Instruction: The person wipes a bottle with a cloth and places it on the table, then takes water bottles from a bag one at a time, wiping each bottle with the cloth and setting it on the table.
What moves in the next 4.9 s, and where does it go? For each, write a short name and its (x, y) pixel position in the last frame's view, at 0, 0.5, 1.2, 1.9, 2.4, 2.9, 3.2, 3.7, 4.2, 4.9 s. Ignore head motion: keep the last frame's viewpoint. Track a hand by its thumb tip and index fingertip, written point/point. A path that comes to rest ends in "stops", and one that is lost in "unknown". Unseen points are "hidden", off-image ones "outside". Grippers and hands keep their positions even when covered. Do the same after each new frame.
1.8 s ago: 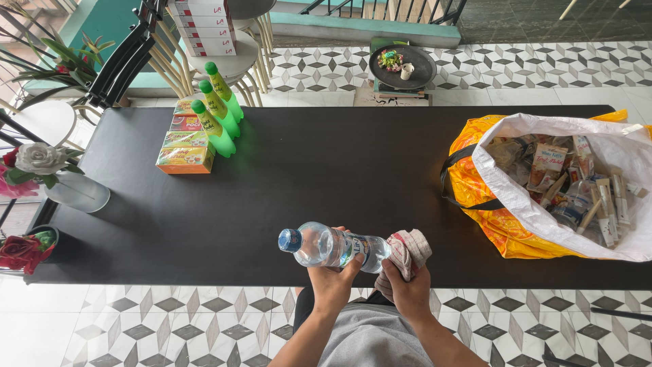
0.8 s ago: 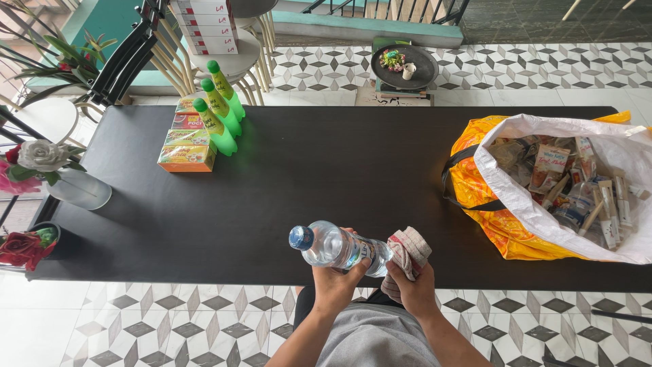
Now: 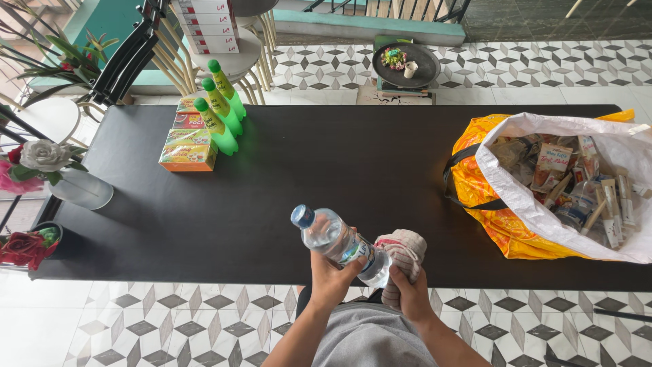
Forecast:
clear water bottle with blue cap: (344, 247) (345, 250) (367, 271) (377, 280) (381, 295) (383, 288) (370, 266) (366, 280) (364, 256) (350, 240)
beige cloth with red stripes: (402, 255) (385, 266) (382, 260) (406, 239) (409, 230) (416, 227) (405, 239) (367, 240) (398, 267) (372, 280)
left hand: (362, 259)/(334, 223) (356, 259)/(342, 222) (358, 255)/(366, 233) (367, 274)/(372, 246) (363, 277)/(372, 245) (361, 321)/(389, 279) (378, 297)/(367, 245) (380, 295)/(364, 251) (367, 293)/(352, 236) (351, 262)/(341, 230)
right hand: (394, 266)/(388, 271) (377, 282)/(366, 260) (379, 264)/(375, 231) (419, 243)/(394, 235) (412, 269)/(380, 237) (419, 257)/(400, 234) (381, 253)/(386, 232) (359, 253)/(365, 228) (384, 289)/(385, 247) (376, 323)/(379, 254)

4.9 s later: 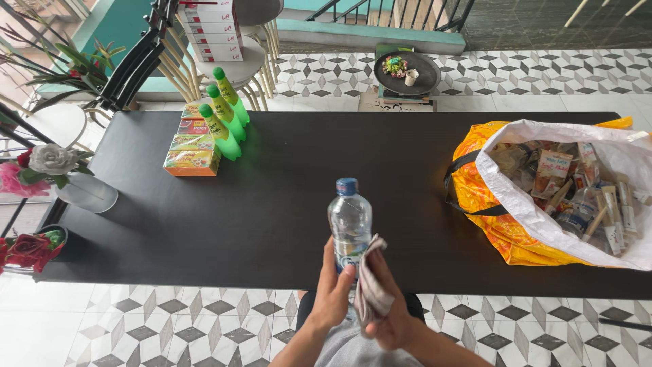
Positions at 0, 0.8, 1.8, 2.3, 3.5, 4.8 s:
clear water bottle with blue cap: (350, 243) (365, 264) (390, 223) (361, 220) (381, 237) (382, 272)
beige cloth with red stripes: (372, 283) (390, 250) (384, 265) (380, 260) (374, 264) (355, 255)
left hand: (351, 265)/(341, 233) (370, 290)/(360, 244) (385, 296)/(355, 263) (362, 281)/(365, 235) (370, 270)/(358, 231) (377, 268)/(341, 219)
right hand: (375, 326)/(379, 257) (397, 245)/(366, 241) (409, 242)/(399, 219) (386, 265)/(378, 243) (396, 278)/(378, 241) (397, 269)/(364, 260)

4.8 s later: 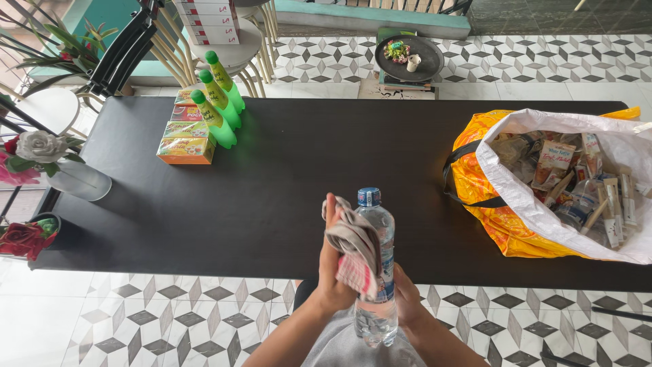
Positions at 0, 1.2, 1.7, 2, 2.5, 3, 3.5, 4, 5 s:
clear water bottle with blue cap: (381, 265) (397, 240) (365, 262) (364, 276) (366, 271) (368, 276) (375, 254) (378, 256) (374, 273)
beige cloth with red stripes: (354, 248) (354, 263) (339, 239) (357, 236) (362, 235) (373, 242) (339, 241) (351, 237) (372, 242)
left hand: (376, 262)/(340, 211) (364, 269)/(373, 256) (343, 239)/(345, 225) (346, 250)/(349, 223) (360, 245)/(354, 218) (365, 256)/(371, 231) (348, 242)/(346, 217) (351, 237)/(345, 206) (366, 241)/(359, 219)
right hand: (396, 262)/(363, 252) (418, 260)/(393, 223) (377, 265)/(367, 241) (378, 280)/(367, 241) (348, 295)/(361, 247) (353, 289)/(363, 244) (372, 282)/(381, 228) (374, 279)/(384, 227) (364, 293)/(366, 239)

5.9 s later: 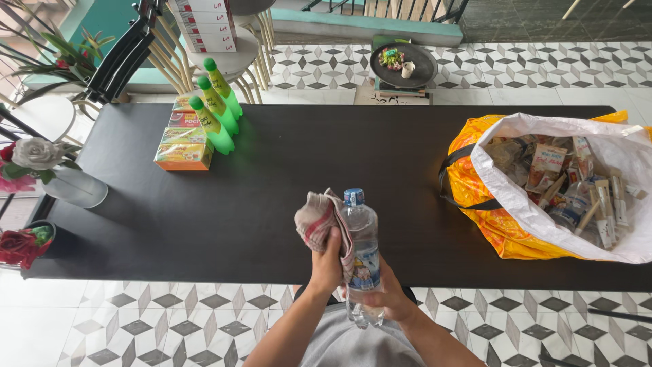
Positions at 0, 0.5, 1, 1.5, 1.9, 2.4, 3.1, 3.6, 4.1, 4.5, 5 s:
clear water bottle with blue cap: (363, 259) (366, 279) (370, 261) (367, 265) (384, 230) (366, 262) (414, 215) (418, 215) (411, 220) (406, 224) (396, 227)
beige cloth with red stripes: (323, 224) (370, 234) (344, 223) (351, 229) (350, 269) (334, 233) (344, 266) (362, 258) (365, 269) (348, 260) (357, 269)
left hand: (337, 226)/(337, 208) (365, 243)/(358, 207) (358, 229)/(347, 196) (365, 231)/(340, 190) (363, 274)/(365, 253) (345, 236)/(331, 202) (359, 270)/(364, 253) (367, 270)/(357, 236) (372, 278)/(368, 248) (358, 262)/(364, 247) (366, 273)/(359, 242)
right hand: (365, 295)/(351, 245) (360, 280)/(359, 244) (359, 289)/(354, 246) (357, 284)/(353, 252) (385, 266)/(372, 225) (362, 294)/(346, 253) (393, 238)/(404, 206) (388, 238)/(417, 208) (386, 246)/(408, 215) (381, 252)/(401, 220) (378, 257)/(395, 221)

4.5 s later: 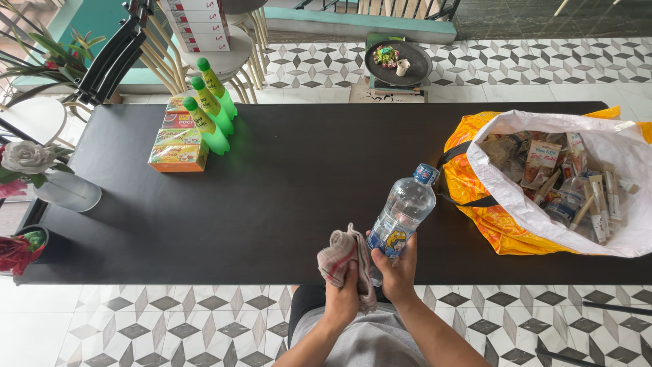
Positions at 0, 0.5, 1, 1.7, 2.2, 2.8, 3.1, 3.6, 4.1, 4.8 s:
clear water bottle with blue cap: (400, 221) (391, 225) (391, 230) (384, 234) (378, 242) (378, 240) (379, 240) (370, 249) (362, 261) (360, 266)
beige cloth with red stripes: (343, 259) (352, 268) (342, 256) (341, 257) (338, 251) (337, 257) (338, 258) (333, 252) (329, 241) (323, 240)
left hand: (354, 261)/(359, 246) (362, 271)/(353, 241) (349, 259)/(358, 250) (348, 259)/(355, 245) (353, 252)/(350, 226) (351, 261)/(356, 248) (352, 262)/(357, 249) (346, 252)/(342, 228) (352, 247)/(334, 214) (360, 254)/(346, 231)
right hand: (376, 250)/(395, 218) (373, 255)/(389, 218) (373, 259)/(389, 222) (373, 263)/(384, 226) (364, 272)/(375, 236) (367, 267)/(377, 232) (367, 268)/(377, 233) (362, 279)/(371, 240) (352, 294)/(354, 249) (355, 299)/(351, 250)

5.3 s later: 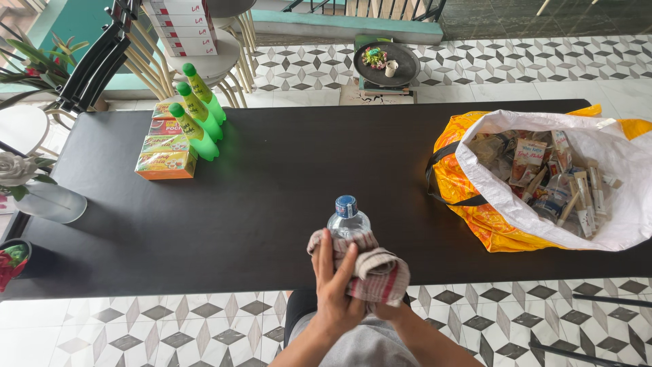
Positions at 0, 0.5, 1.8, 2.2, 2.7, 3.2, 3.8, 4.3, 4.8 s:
clear water bottle with blue cap: (348, 228) (326, 232) (351, 257) (346, 265) (367, 246) (350, 268) (350, 268) (338, 301) (350, 257)
beige cloth with red stripes: (371, 268) (352, 266) (321, 264) (313, 249) (333, 268) (308, 251) (304, 258) (292, 271) (312, 260)
left hand: (359, 278)/(353, 246) (345, 276)/(340, 249) (330, 270)/(318, 238) (312, 244)/(308, 219) (350, 273)/(352, 257) (324, 250)/(328, 232) (329, 259)/(333, 241) (302, 252)/(305, 235) (340, 261)/(337, 241)
right hand: (349, 285)/(357, 254) (338, 307)/(341, 267) (342, 290)/(352, 243) (338, 297)/(345, 249) (361, 283)/(367, 241) (342, 305)/(345, 259) (352, 293)/(353, 252) (363, 317)/(326, 302) (350, 289)/(345, 250)

